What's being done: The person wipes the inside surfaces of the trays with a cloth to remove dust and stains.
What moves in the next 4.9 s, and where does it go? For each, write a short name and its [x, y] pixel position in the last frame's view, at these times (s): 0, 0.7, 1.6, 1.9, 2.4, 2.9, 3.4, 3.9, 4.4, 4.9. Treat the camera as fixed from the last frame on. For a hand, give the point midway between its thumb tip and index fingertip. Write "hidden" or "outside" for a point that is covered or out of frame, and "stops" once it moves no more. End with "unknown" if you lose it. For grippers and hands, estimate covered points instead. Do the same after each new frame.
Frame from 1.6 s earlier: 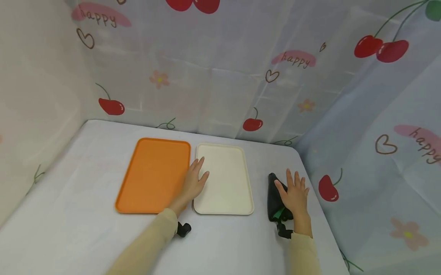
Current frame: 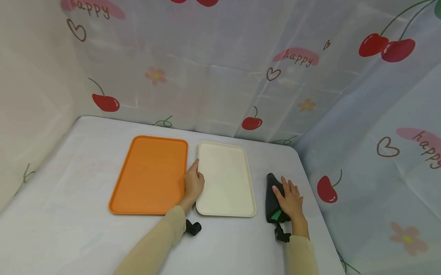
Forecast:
dark grey and green cloth: [277, 199] [276, 199] [275, 199] [274, 197] [275, 193] [270, 186] [256, 176] [252, 172] [246, 171] [230, 171]
left hand: [201, 166] [201, 166] [200, 166] [199, 167] [200, 165] [194, 167] [186, 172] [183, 172] [185, 172] [187, 173]
right hand: [280, 182] [278, 185] [279, 182] [279, 180] [283, 176] [278, 167] [267, 154] [266, 149] [258, 148] [240, 146]

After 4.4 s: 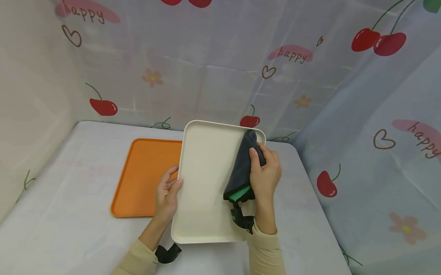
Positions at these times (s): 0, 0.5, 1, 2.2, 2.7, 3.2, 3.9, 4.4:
cream rectangular tray: [219, 182] [220, 183] [222, 184] [223, 184] [219, 182] [214, 179] stops
dark grey and green cloth: [245, 168] [229, 168] [212, 168] [203, 171] [214, 170] [229, 169] [241, 172] [239, 173]
right hand: [256, 145] [238, 144] [219, 143] [206, 145] [218, 145] [236, 145] [252, 149] [250, 150]

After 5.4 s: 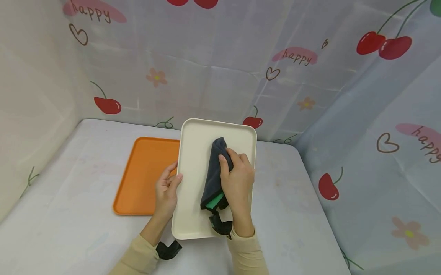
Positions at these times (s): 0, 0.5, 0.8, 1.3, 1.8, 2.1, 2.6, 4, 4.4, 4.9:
dark grey and green cloth: [218, 176] [201, 179] [194, 181] [195, 182] [203, 184] [212, 184] [229, 183] [231, 187] [218, 190] [202, 194]
right hand: [226, 152] [203, 154] [194, 158] [194, 159] [203, 160] [215, 160] [236, 161] [239, 166] [225, 166] [205, 170]

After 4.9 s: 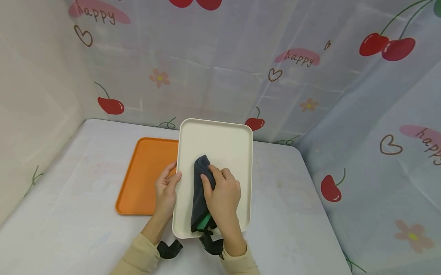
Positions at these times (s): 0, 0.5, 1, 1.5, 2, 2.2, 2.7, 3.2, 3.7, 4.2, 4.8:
dark grey and green cloth: [204, 195] [191, 199] [191, 200] [198, 201] [208, 199] [217, 198] [235, 198] [238, 201] [236, 204] [220, 207] [197, 214]
right hand: [207, 171] [191, 175] [190, 177] [198, 176] [211, 175] [222, 173] [242, 176] [246, 179] [243, 180] [225, 183] [198, 189]

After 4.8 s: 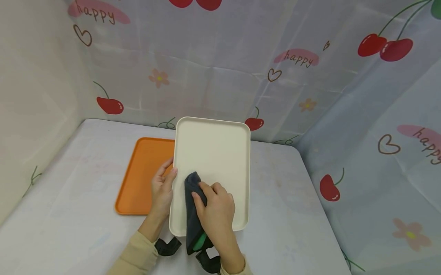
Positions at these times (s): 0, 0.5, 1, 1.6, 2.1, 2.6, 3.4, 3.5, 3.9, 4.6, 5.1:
cream rectangular tray: [211, 175] [212, 175] [211, 174] [208, 173] [206, 172] [205, 170] [204, 167] [203, 167] [202, 166] [204, 166] [206, 169]
dark grey and green cloth: [197, 213] [186, 220] [187, 221] [205, 218] [226, 214] [234, 214] [230, 215] [229, 216] [221, 219] [200, 224] [183, 229]
left hand: [178, 163] [177, 163] [176, 162] [173, 161] [172, 160] [172, 158] [170, 155] [169, 155] [170, 155] [172, 156] [173, 157]
right hand: [198, 189] [184, 196] [185, 197] [207, 194] [230, 192] [241, 191] [237, 192] [236, 192] [225, 195] [200, 199] [182, 204]

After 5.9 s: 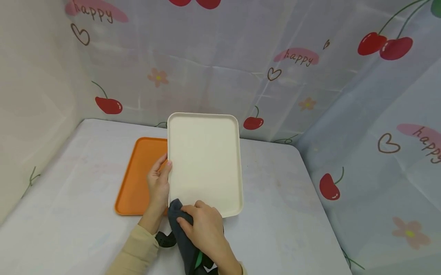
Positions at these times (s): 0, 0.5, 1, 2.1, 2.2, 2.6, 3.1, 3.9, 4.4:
cream rectangular tray: [205, 167] [206, 168] [205, 168] [203, 167] [203, 168] [203, 168] [202, 170] [224, 177] [226, 179]
dark grey and green cloth: [185, 237] [191, 237] [207, 235] [235, 230] [236, 230] [237, 229] [251, 218] [259, 215] [260, 216]
left hand: [172, 157] [173, 156] [172, 157] [171, 156] [171, 156] [171, 157] [170, 157] [202, 160] [204, 162]
right hand: [181, 216] [188, 214] [204, 212] [236, 206] [237, 206] [238, 204] [257, 198] [269, 195] [269, 195]

